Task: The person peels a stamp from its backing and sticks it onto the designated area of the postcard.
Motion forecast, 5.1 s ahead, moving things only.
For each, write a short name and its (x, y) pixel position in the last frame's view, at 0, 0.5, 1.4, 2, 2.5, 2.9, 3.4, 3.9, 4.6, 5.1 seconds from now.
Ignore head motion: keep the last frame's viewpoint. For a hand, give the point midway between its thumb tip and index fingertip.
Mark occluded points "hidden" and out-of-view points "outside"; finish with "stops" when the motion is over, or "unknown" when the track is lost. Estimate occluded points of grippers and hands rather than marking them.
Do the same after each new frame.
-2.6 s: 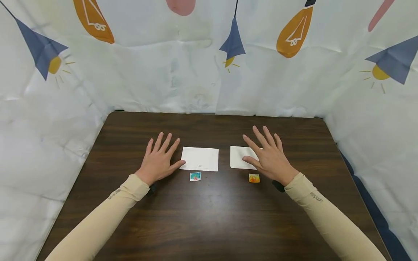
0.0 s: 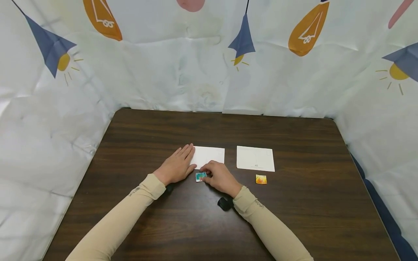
teal postage stamp: (201, 177) (201, 178) (203, 179) (212, 174) (216, 170) (219, 169) (220, 168) (221, 171) stops
right hand: (193, 177) (192, 178) (197, 177) (206, 171) (211, 168) (214, 167) (215, 166) (215, 168) (214, 170) (217, 167)

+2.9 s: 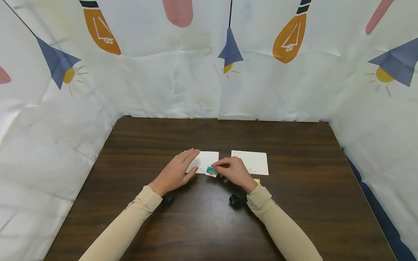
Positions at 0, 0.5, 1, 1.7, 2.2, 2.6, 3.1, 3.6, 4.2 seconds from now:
left hand: (191, 162) (196, 170) (201, 175) (203, 180) (204, 180) (205, 178) (206, 173) stops

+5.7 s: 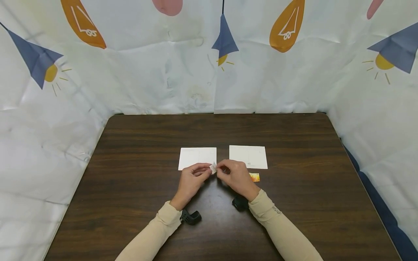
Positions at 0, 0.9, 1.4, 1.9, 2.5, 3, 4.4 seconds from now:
teal postage stamp: (213, 168) (210, 166) (209, 166) (206, 165) (204, 164) (205, 164) (210, 165)
small white backing paper: (215, 167) (218, 164) (218, 165) (213, 173) (210, 181) (209, 184) (210, 185)
left hand: (205, 170) (199, 167) (197, 167) (195, 165) (193, 165) (194, 165) (199, 165)
right hand: (211, 171) (214, 166) (216, 167) (211, 175) (207, 183) (206, 185) (214, 170)

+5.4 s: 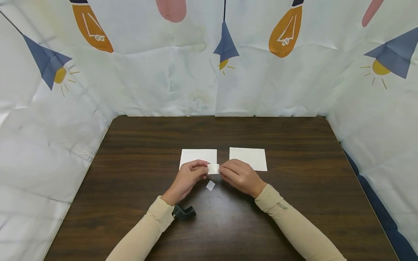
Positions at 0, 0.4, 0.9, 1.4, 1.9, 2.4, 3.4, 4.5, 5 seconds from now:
teal postage stamp: (214, 169) (214, 171) (214, 172) (212, 165) (209, 158) (207, 153) stops
left hand: (203, 169) (204, 171) (204, 171) (197, 168) (183, 159) (179, 156) (181, 162) (180, 164) unknown
right hand: (213, 173) (213, 174) (213, 174) (212, 166) (209, 160) (205, 153) stops

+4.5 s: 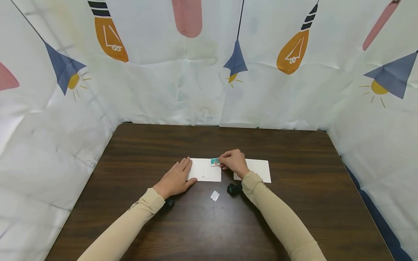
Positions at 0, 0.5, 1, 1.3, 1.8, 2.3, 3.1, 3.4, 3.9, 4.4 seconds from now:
right hand: (212, 161) (212, 162) (212, 162) (212, 163) (213, 163) (215, 158) (201, 172) (201, 175) (204, 177) (209, 178)

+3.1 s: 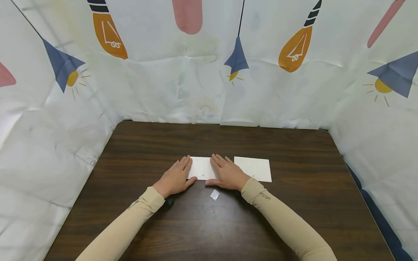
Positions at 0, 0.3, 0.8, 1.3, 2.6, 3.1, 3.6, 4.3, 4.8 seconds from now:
right hand: (202, 171) (201, 174) (204, 176) (209, 177) (229, 161) (244, 162) (252, 171) (255, 187) (255, 191)

